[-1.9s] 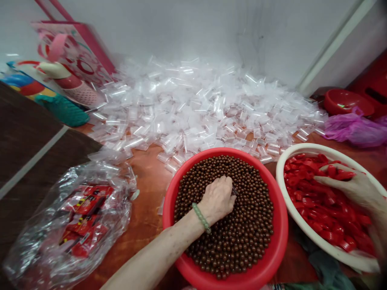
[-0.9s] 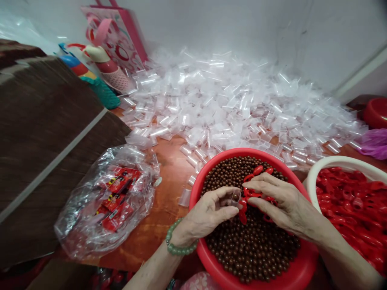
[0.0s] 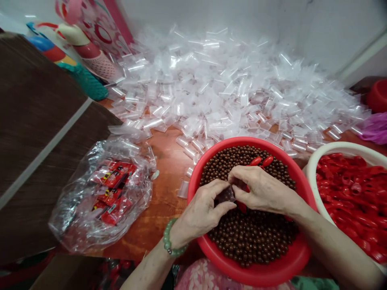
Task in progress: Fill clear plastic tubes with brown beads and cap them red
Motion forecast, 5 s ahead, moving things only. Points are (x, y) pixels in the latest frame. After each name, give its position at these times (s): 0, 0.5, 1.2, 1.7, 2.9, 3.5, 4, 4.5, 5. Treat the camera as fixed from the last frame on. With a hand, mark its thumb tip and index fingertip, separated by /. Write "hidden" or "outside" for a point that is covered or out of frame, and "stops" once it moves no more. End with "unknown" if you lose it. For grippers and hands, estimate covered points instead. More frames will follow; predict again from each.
clear plastic tube: (225, 196) (217, 193) (219, 189) (222, 193) (215, 189) (217, 190) (215, 188) (211, 185) (209, 186)
red plastic cap: hidden (236, 190) (233, 182) (226, 185) (217, 184) (222, 183) (218, 182) (218, 179) (221, 177)
left hand: (234, 204)/(238, 193) (231, 201)/(226, 195) (225, 196)/(230, 191) (230, 198)/(235, 200) (224, 190)/(220, 196) (226, 192)/(223, 194) (223, 190)/(220, 194) (218, 181)/(224, 182) (219, 182)/(224, 181)
right hand: (239, 185)/(234, 189) (237, 193)/(243, 194) (237, 181)/(226, 179) (234, 182)/(221, 180) (223, 193)/(212, 172) (229, 185)/(217, 174) (228, 189)/(212, 177) (225, 193)/(215, 173) (234, 182)/(225, 175)

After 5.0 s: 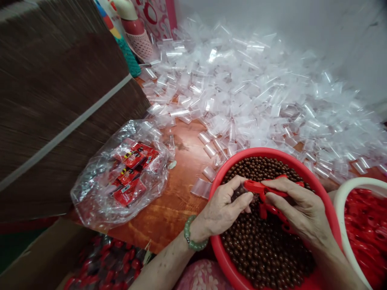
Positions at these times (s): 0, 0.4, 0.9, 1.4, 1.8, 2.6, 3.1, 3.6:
red plastic cap: (253, 187) (250, 186) (249, 188) (251, 190) (250, 192) (252, 195) (250, 191) (246, 188)
left hand: (255, 192)/(255, 192) (257, 196)/(254, 196) (255, 196)/(258, 180) (257, 205)/(254, 173) (257, 204)/(254, 175) (259, 204)/(263, 186) (257, 201)/(262, 194) (258, 199)/(262, 184)
right hand: (268, 196)/(260, 186) (264, 198)/(256, 187) (262, 201)/(255, 200) (256, 196)/(253, 184) (257, 200)/(250, 192) (264, 199)/(255, 177) (268, 189)/(264, 180) (239, 212)/(245, 177)

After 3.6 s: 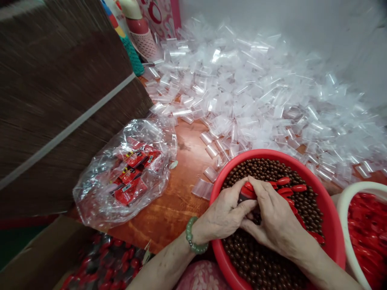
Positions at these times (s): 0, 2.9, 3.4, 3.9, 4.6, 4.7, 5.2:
clear plastic tube: hidden hidden (229, 161) (259, 175) (241, 202) (240, 203) (248, 201)
right hand: (241, 214)/(247, 179) (202, 159)/(205, 154) (234, 166)/(233, 162) (270, 176)/(267, 179) (242, 206)/(235, 208) (241, 206)/(233, 208) (247, 206)/(240, 206)

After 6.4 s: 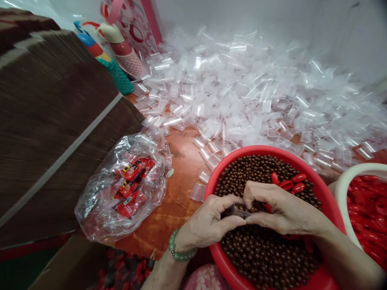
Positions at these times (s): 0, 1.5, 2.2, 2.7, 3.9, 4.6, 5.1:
clear plastic tube: (238, 211) (231, 198) (232, 203) (231, 202) (232, 207) (231, 208) hidden
red plastic cap: hidden (285, 189) (253, 208) (251, 200) (233, 198) (232, 199) hidden
left hand: (247, 222)/(250, 217) (246, 204)/(243, 199) (252, 209)/(246, 206) (248, 205)/(248, 198) (256, 212)/(259, 222) (255, 209)/(254, 221) unknown
right hand: (247, 216)/(255, 217) (272, 190)/(271, 192) (255, 213)/(242, 191) (254, 207)/(250, 199) (232, 227)/(231, 192) (233, 219)/(225, 191) (267, 193)/(262, 190)

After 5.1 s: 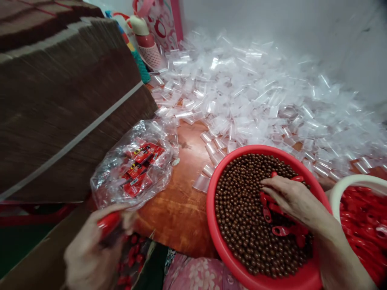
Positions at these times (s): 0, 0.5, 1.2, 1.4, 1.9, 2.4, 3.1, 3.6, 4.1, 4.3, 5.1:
clear plastic tube: (202, 184) (202, 184) (192, 181) (214, 191) (246, 180) (232, 191) (238, 193) (239, 194) (238, 193) (234, 192) (235, 198)
red plastic cap: hidden hidden hidden hidden hidden hidden hidden hidden hidden (261, 198) (262, 214)
right hand: (267, 188)/(262, 185) (263, 200)/(264, 203) (252, 198)/(246, 191) (240, 206)/(224, 190) (257, 181)/(248, 180) (241, 196)/(233, 195) (247, 200)/(238, 189) (246, 203)/(245, 198) (249, 206)/(253, 208) (275, 209)/(268, 209) (266, 219)/(260, 213)

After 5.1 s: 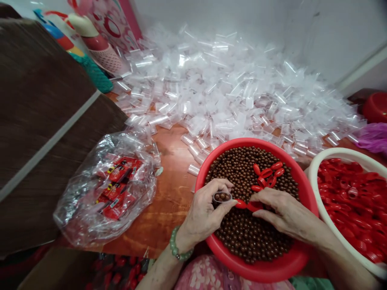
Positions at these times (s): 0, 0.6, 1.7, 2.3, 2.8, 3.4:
clear plastic tube: (221, 198) (221, 202) (220, 189) (224, 188) (221, 183) (219, 184)
red plastic cap: (252, 206) (240, 201) (246, 174) (227, 175) (222, 172) (220, 175)
left hand: (234, 200)/(229, 200) (238, 204)/(233, 207) (225, 208)/(234, 181) (231, 195)/(239, 188) (228, 182)/(234, 180) (227, 182)/(237, 179)
right hand: (255, 209)/(249, 205) (240, 212)/(232, 195) (244, 174)/(241, 166) (224, 176)/(222, 173) (215, 201)/(218, 167) (219, 192)/(217, 167)

